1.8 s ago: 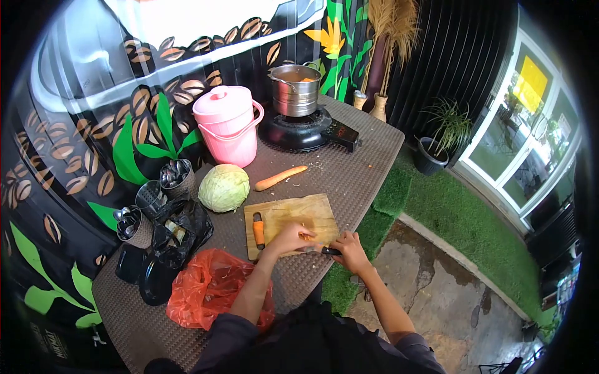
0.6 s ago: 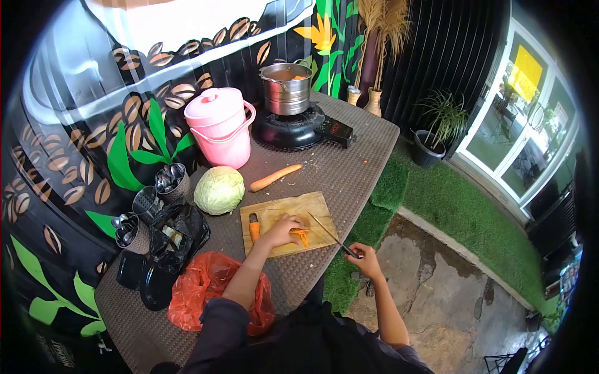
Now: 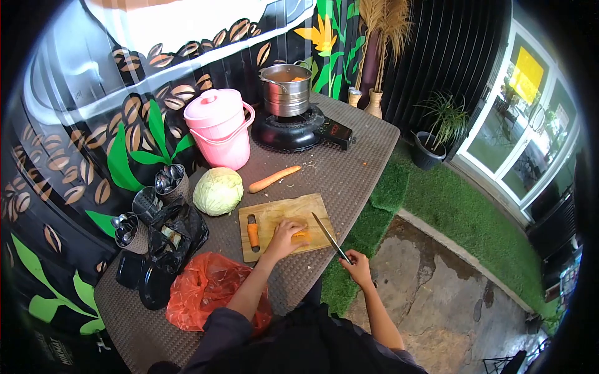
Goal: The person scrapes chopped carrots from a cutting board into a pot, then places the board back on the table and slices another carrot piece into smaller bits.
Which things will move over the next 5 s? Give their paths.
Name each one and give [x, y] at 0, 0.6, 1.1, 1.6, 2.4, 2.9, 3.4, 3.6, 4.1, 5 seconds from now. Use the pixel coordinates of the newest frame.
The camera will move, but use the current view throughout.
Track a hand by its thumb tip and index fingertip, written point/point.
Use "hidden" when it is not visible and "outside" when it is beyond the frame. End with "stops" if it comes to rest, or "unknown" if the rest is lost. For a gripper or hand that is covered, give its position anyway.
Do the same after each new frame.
black-handled kitchen knife: [332, 240] [326, 241] [319, 245] [330, 244] [321, 246] [315, 244] [324, 241] [321, 243] [322, 235] [316, 241]
left hand: [308, 242]/[304, 227] [301, 237]/[301, 227] [299, 239]/[294, 225] [311, 239]/[309, 232] [303, 240]/[301, 224] [297, 238]/[299, 224] [305, 238]/[307, 222] [303, 240]/[304, 226] [303, 230]/[303, 222] [305, 235]/[302, 227]
right hand: [341, 259]/[344, 259] [333, 261]/[337, 262] [320, 262]/[327, 260] [332, 261]/[339, 262] [323, 263]/[329, 262] [317, 261]/[324, 260] [324, 261]/[328, 263] [324, 262]/[328, 264] [325, 254]/[327, 254] [319, 258]/[328, 256]

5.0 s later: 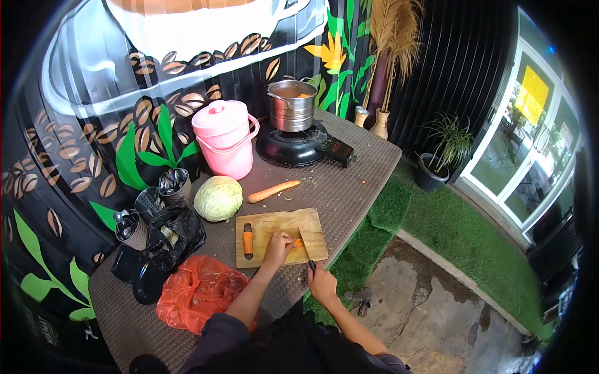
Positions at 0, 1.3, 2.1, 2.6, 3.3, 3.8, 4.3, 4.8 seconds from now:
black-handled kitchen knife: [307, 253] [308, 242] [303, 236] [302, 236] [300, 236] [300, 242] [297, 241] [296, 238]
right hand: [309, 270]/[318, 269] [307, 258]/[316, 258] [306, 251]/[313, 250] [305, 252]/[312, 251] [304, 255]/[309, 252] [302, 260]/[307, 257] stops

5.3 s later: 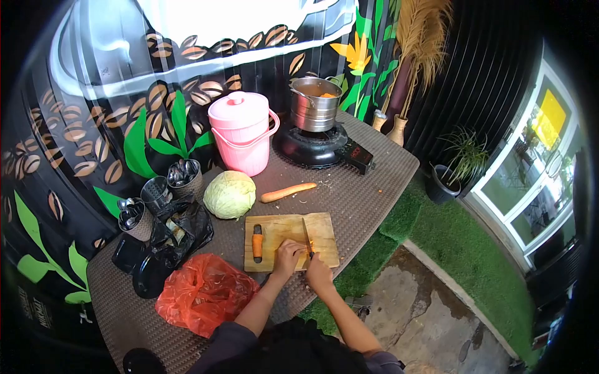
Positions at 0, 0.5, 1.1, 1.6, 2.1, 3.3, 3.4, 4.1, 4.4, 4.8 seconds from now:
right hand: [310, 262]/[316, 261] [312, 263]/[317, 260] [308, 267]/[313, 266] [308, 268]/[314, 266] [310, 263]/[315, 261] [310, 269]/[314, 266] [307, 269]/[312, 267] [311, 264]/[317, 262] [313, 269]/[318, 266] [308, 273]/[314, 273]

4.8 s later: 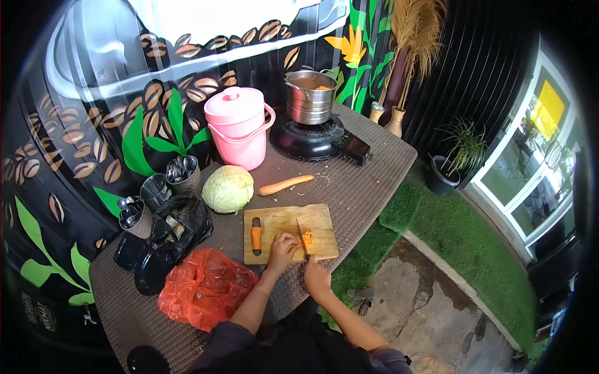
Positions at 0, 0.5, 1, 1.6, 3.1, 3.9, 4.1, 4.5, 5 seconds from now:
short thick carrot piece: [256, 238] [256, 238] [256, 238] [256, 238] [256, 238] [285, 242] [283, 242] [269, 244] [264, 242]
left hand: [299, 246]/[297, 243] [298, 242]/[296, 238] [296, 242]/[294, 239] [294, 242]/[293, 240] [260, 242]/[249, 226] [291, 245]/[289, 234] [288, 246]/[286, 235] [273, 246]/[269, 235] [306, 249]/[291, 223]

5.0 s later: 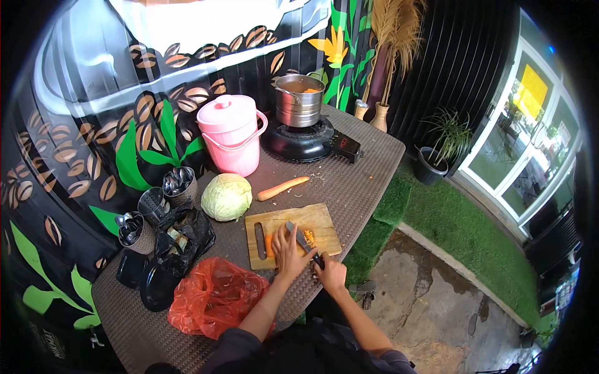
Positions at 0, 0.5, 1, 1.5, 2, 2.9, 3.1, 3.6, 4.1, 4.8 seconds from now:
black-handled kitchen knife: [306, 247] [319, 249] [334, 259] [323, 248] [320, 246] [305, 247] [309, 245] [310, 234] [306, 238] [306, 237]
short thick carrot piece: [269, 245] [269, 245] [269, 245] [269, 245] [270, 245] [274, 244] [278, 245] [296, 246] stops
left hand: [312, 248]/[295, 224] [319, 241]/[297, 218] [316, 231]/[297, 213] [309, 240]/[310, 235] [291, 238]/[289, 232] [276, 247]/[270, 235] [281, 250]/[279, 239] [299, 247]/[298, 238] stops
right hand: [315, 264]/[323, 260] [327, 269]/[334, 264] [341, 280]/[351, 277] [330, 266]/[330, 274] [327, 261]/[325, 271] [310, 261]/[316, 265] [315, 261]/[320, 263] [315, 252]/[322, 254] [313, 250]/[319, 254] [310, 254]/[319, 257]

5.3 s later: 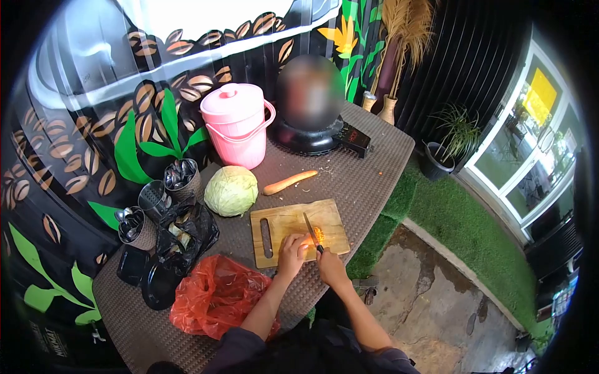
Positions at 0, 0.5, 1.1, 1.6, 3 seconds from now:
right hand: [316, 253]/[324, 257] [313, 252]/[320, 255] [319, 261]/[324, 263] [314, 261]/[321, 262] [310, 263]/[319, 261]

